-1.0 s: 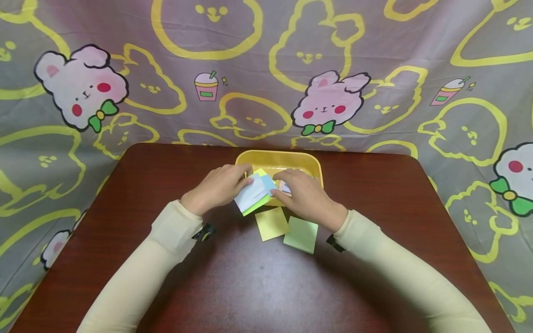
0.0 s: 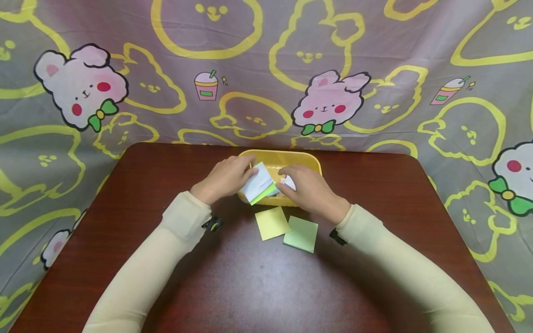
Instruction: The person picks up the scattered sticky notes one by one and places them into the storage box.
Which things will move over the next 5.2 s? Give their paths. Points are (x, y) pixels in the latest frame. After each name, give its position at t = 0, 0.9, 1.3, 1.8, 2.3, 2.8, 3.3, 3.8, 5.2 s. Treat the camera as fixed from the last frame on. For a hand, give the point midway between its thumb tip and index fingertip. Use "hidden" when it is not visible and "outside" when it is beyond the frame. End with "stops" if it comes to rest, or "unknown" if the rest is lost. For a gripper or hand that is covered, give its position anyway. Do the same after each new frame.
white and neon green sticky note pad: (258, 183) (262, 177) (265, 173) (268, 172) (271, 173) (270, 178) stops
left hand: (257, 170) (260, 163) (261, 159) (268, 158) (271, 159) (269, 167) stops
right hand: (277, 181) (282, 176) (283, 175) (283, 173) (284, 171) (286, 172) stops

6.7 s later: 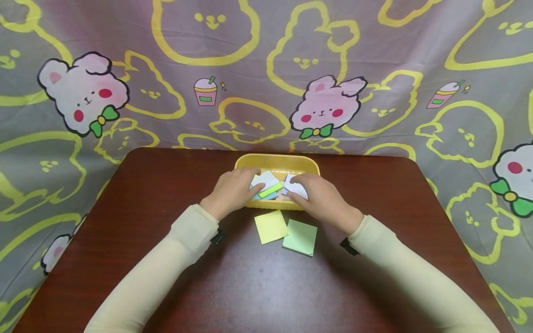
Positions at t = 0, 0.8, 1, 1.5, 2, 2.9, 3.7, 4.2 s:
left hand: (262, 180) (271, 191) (272, 193) (272, 200) (271, 207) (273, 223) stops
right hand: (289, 189) (293, 197) (294, 200) (294, 211) (293, 221) (293, 232) (294, 233) (295, 228)

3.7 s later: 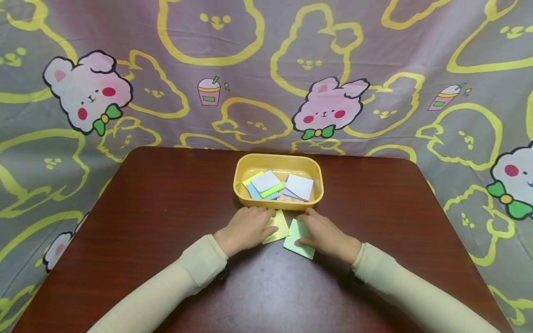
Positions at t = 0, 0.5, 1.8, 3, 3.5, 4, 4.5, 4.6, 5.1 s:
pale green sticky note pad: (299, 238) (301, 239) (309, 233) (319, 225) (321, 221) (324, 216) (326, 212) (327, 211) (327, 207)
left hand: (275, 224) (274, 224) (279, 226) (286, 223) (289, 223) (292, 220) (293, 218) (294, 217) (294, 211)
right hand: (295, 233) (297, 228) (304, 222) (315, 213) (318, 209) (321, 204) (324, 200) (325, 199) (326, 195)

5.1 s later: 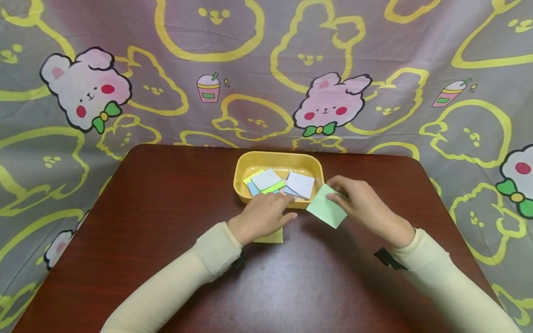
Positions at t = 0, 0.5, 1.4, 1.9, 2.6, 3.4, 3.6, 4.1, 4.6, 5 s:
pale green sticky note pad: (328, 206) (328, 202) (325, 196) (325, 193) (324, 190) (324, 188) (323, 187) (319, 185) (316, 183) (311, 181)
left hand: (295, 210) (296, 208) (296, 200) (294, 198) (294, 194) (290, 191) (290, 190) (288, 188) (286, 185) (283, 184)
right hand: (327, 194) (327, 190) (325, 184) (325, 181) (322, 177) (322, 175) (321, 174) (319, 172) (316, 170) (310, 168)

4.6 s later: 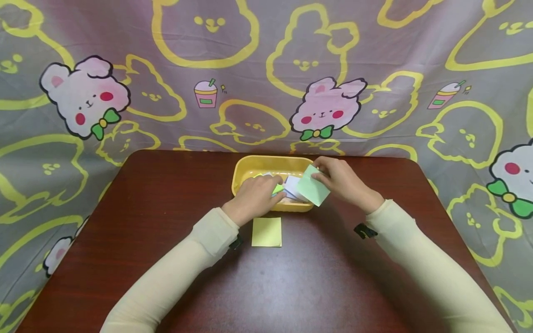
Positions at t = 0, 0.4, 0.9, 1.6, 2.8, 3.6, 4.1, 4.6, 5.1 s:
pale green sticky note pad: (313, 186) (308, 184) (303, 183) (297, 188) stops
left hand: (284, 189) (280, 188) (279, 186) (274, 186) (273, 187) stops
right hand: (313, 173) (307, 171) (302, 169) (296, 178) stops

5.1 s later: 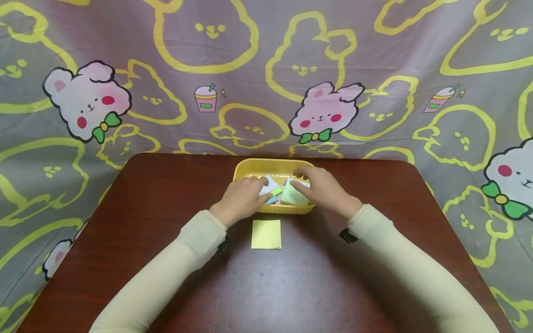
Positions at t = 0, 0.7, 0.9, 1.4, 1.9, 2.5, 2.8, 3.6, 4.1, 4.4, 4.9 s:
left hand: (269, 190) (269, 195) (269, 197) (269, 203) (268, 210) (267, 215) (266, 218) (265, 223) (262, 230) (261, 232) (260, 235)
right hand: (292, 180) (293, 189) (293, 192) (292, 200) (292, 208) (289, 214) (288, 217) (287, 229) stops

